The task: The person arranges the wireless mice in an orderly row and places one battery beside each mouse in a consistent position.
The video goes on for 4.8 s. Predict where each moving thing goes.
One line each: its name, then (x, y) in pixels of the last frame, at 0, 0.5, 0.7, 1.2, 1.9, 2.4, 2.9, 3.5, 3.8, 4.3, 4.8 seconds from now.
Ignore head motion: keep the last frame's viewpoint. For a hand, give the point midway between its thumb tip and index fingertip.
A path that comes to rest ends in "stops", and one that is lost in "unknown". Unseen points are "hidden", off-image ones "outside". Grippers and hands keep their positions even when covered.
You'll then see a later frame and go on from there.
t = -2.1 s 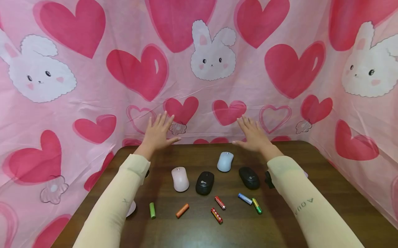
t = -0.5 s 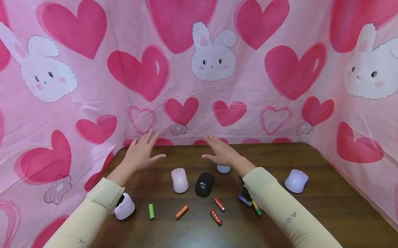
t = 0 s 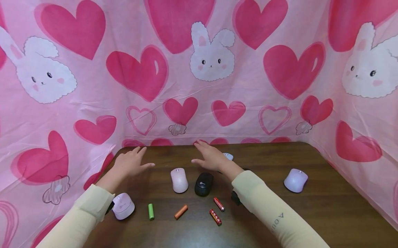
white wireless mouse: (123, 206) (123, 206) (123, 206) (123, 206) (123, 206) (125, 204) (126, 203) (126, 201) (127, 196) (129, 184) (130, 175)
left hand: (148, 157) (133, 176) (130, 181) (126, 189) (127, 198) (126, 200) (126, 200) (128, 199) (129, 195) (130, 184) (129, 177)
right hand: (193, 154) (186, 159) (184, 161) (178, 171) (176, 180) (174, 182) stops

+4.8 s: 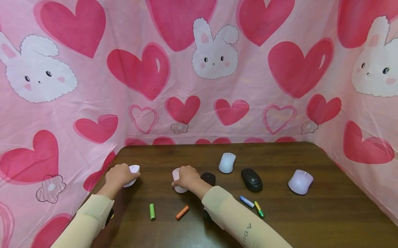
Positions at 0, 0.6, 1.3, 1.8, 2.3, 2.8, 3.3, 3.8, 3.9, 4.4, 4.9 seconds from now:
pink wireless mouse: (180, 180) (180, 180) (180, 180) (175, 178) (169, 175) (163, 174) (158, 172) stops
right hand: (176, 183) (175, 182) (174, 183) (170, 179) (164, 175) (158, 174) (154, 172) stops

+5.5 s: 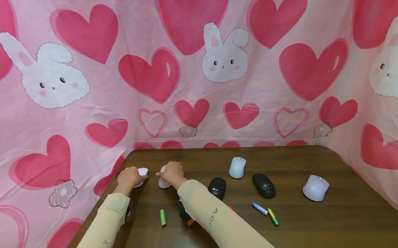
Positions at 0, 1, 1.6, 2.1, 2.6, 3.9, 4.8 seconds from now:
left hand: (139, 178) (139, 178) (140, 175) (140, 175) (139, 175) (183, 172) (211, 193)
right hand: (162, 174) (189, 161) (213, 161) (226, 161) (234, 164) (233, 169) (233, 169)

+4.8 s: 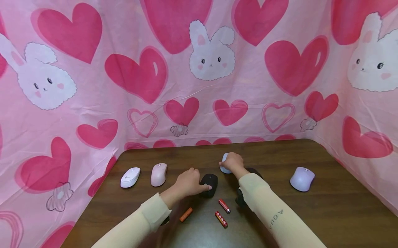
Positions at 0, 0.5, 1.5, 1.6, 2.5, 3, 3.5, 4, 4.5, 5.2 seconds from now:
black mouse with white logo: (208, 185) (209, 184) (209, 184) (209, 183) (193, 173) (189, 172) stops
light blue wireless mouse: (227, 163) (227, 163) (227, 163) (227, 163) (227, 163) (227, 163) (227, 163) (227, 163) (224, 164) (220, 169)
left hand: (204, 187) (209, 188) (211, 190) (210, 189) (194, 178) (190, 176) stops
right hand: (225, 164) (224, 164) (224, 164) (224, 164) (224, 164) (224, 164) (224, 164) (224, 164) (221, 165) (217, 171)

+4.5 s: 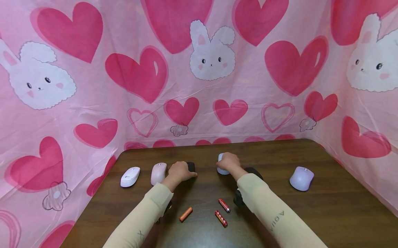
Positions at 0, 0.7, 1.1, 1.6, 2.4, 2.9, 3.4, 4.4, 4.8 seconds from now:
light blue wireless mouse: (224, 164) (220, 169) (218, 171) stops
right hand: (221, 165) (217, 171) (215, 173) (215, 174) (214, 174) (214, 174) (214, 172) (229, 162) (242, 156)

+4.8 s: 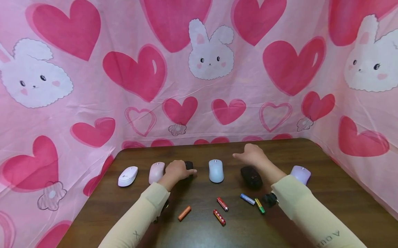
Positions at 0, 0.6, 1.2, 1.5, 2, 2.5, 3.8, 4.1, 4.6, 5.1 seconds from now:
left hand: (189, 173) (190, 169) (197, 165) (205, 162) (216, 159) (227, 162) (252, 174) (255, 175) stops
right hand: (241, 155) (259, 158) (278, 162) (285, 164) (293, 168) (298, 171) (298, 176) stops

